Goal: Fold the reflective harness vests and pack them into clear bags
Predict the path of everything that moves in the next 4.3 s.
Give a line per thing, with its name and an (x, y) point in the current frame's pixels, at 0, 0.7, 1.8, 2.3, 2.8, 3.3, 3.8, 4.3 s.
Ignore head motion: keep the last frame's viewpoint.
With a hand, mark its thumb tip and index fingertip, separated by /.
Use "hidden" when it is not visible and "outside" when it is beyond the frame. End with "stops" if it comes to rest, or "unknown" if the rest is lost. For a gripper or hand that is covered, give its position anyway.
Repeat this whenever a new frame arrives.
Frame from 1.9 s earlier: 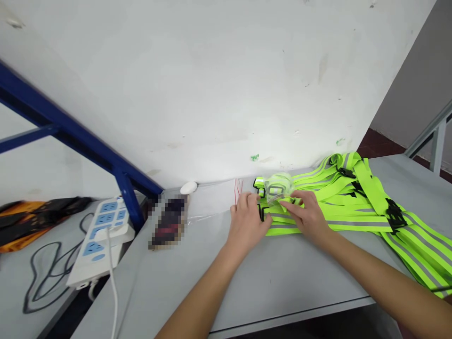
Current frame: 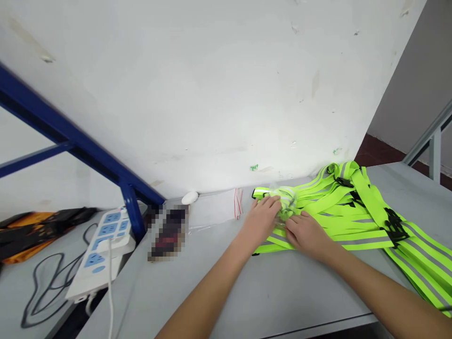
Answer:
clear zip bag with folded neon vest: (282, 202) (279, 206) (281, 215) (278, 218) (284, 215) (281, 226) (260, 224) (261, 213)
left hand: (273, 217)/(280, 215) (261, 226)/(263, 226) (271, 247)/(282, 235) (274, 237)/(276, 243) (267, 221)/(268, 216) (271, 217)/(253, 201) (249, 204)/(245, 199) (268, 222)/(267, 214)
right hand: (287, 228)/(290, 235) (298, 221)/(302, 223) (274, 208)/(275, 195) (271, 214)/(267, 201) (291, 194)/(296, 188) unknown

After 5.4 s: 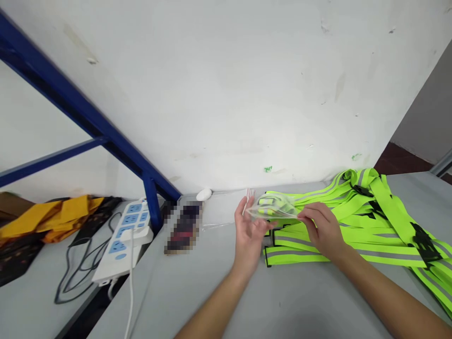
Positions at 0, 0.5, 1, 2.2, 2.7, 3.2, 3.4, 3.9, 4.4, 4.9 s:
clear zip bag with folded neon vest: (274, 207) (285, 215) (291, 225) (284, 226) (284, 224) (288, 225) (288, 227) (295, 230) (292, 233) (288, 233)
left hand: (265, 219)/(250, 199) (267, 221)/(268, 219) (259, 224)/(264, 227) (257, 218)/(258, 222) (261, 219)/(262, 221) (264, 221)/(266, 219) (267, 224)/(271, 222) (268, 227)/(274, 225) (273, 231)/(280, 230) (294, 244)/(296, 242)
right hand: (302, 215)/(297, 219) (305, 226)/(301, 230) (320, 215)/(318, 219) (310, 225)/(309, 230) (304, 226)/(305, 223) (307, 222)/(310, 227) (302, 226)/(303, 224) (298, 233)/(299, 227) (297, 236)/(299, 237) (296, 240)/(296, 245)

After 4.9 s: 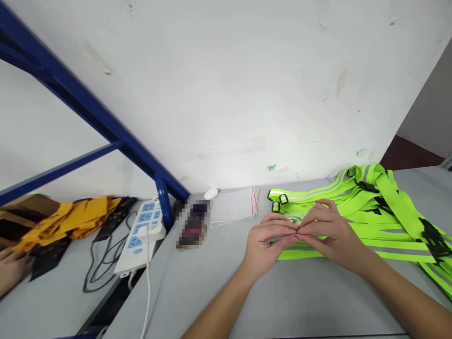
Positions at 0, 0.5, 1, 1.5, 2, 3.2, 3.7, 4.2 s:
clear zip bag with folded neon vest: (291, 227) (294, 226) (291, 223) (292, 225) (297, 223) (303, 182) (293, 187) (293, 189)
left hand: (298, 237)/(299, 235) (291, 228)/(292, 230) (280, 224)/(282, 227) (284, 226)/(286, 230) (297, 237)/(301, 237) (321, 236)/(315, 213) (307, 233)/(304, 219) (299, 222)/(299, 216)
right hand: (299, 233)/(299, 238) (300, 231)/(300, 234) (302, 225)/(304, 229) (303, 226)/(302, 230) (309, 230)/(307, 241) (320, 172)/(319, 173) (290, 191)/(292, 174) (289, 193)/(290, 182)

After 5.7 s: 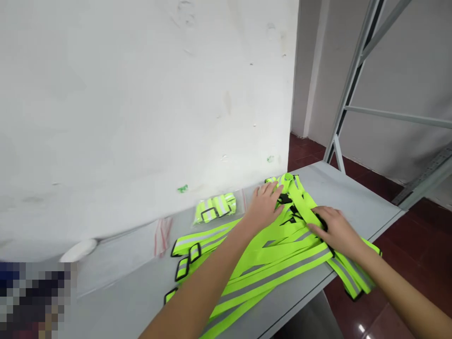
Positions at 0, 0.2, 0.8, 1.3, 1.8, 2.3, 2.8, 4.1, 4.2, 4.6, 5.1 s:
neon reflective harness vest with black buckle: (279, 226) (281, 219) (290, 221) (292, 227) (289, 225) (290, 226) (285, 233) (287, 235) (287, 236) (290, 236) (291, 234)
left hand: (281, 205)/(280, 188) (285, 198)/(287, 190) (299, 199)/(301, 191) (301, 209)/(306, 201) (288, 206)/(297, 195) (287, 206)/(296, 194) (289, 208)/(297, 194) (290, 206)/(299, 195) (291, 206)/(299, 195) (293, 208)/(300, 200) (295, 210)/(303, 203)
right hand: (309, 224)/(309, 210) (306, 223)/(306, 209) (322, 234)/(332, 231) (329, 227)/(331, 227) (318, 216)/(320, 215) (327, 219)/(326, 225) (305, 211)/(305, 215) (312, 212)/(311, 211) (312, 212)/(312, 211) (315, 210)/(314, 209) (315, 200)/(313, 203)

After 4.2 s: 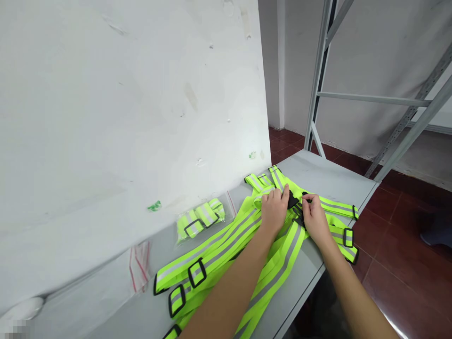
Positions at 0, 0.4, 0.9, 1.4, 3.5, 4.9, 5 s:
neon reflective harness vest with black buckle: (284, 229) (287, 228) (287, 226) (289, 223) (281, 206) (272, 224) (272, 224)
right hand: (303, 200)/(303, 199) (306, 198)/(304, 196) (304, 188)/(303, 191) (305, 196)/(308, 201) (349, 230)/(344, 221) (315, 252)/(309, 260) (321, 246)/(316, 252)

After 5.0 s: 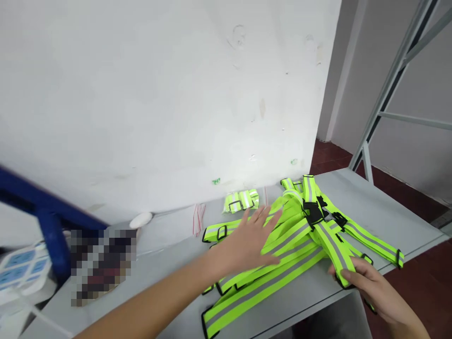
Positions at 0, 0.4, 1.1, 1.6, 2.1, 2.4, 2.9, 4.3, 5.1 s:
neon reflective harness vest with black buckle: (297, 226) (299, 226) (293, 223) (246, 251) (254, 242) (253, 243) (250, 243) (259, 236) (261, 236)
left hand: (281, 256)/(285, 210) (237, 276)/(250, 246) (217, 220)/(225, 218) (197, 271)/(217, 235) (268, 290)/(287, 273) (272, 291)/(286, 276) (271, 296)/(292, 288) (280, 337)/(298, 297) (289, 268)/(292, 268)
right hand: (341, 267)/(333, 270) (363, 244)/(363, 242) (340, 252)/(335, 248) (289, 295)/(286, 273) (291, 238)/(288, 228) (273, 212)/(281, 206) (275, 200)/(283, 191) (284, 186)/(289, 181) (285, 182)/(284, 184)

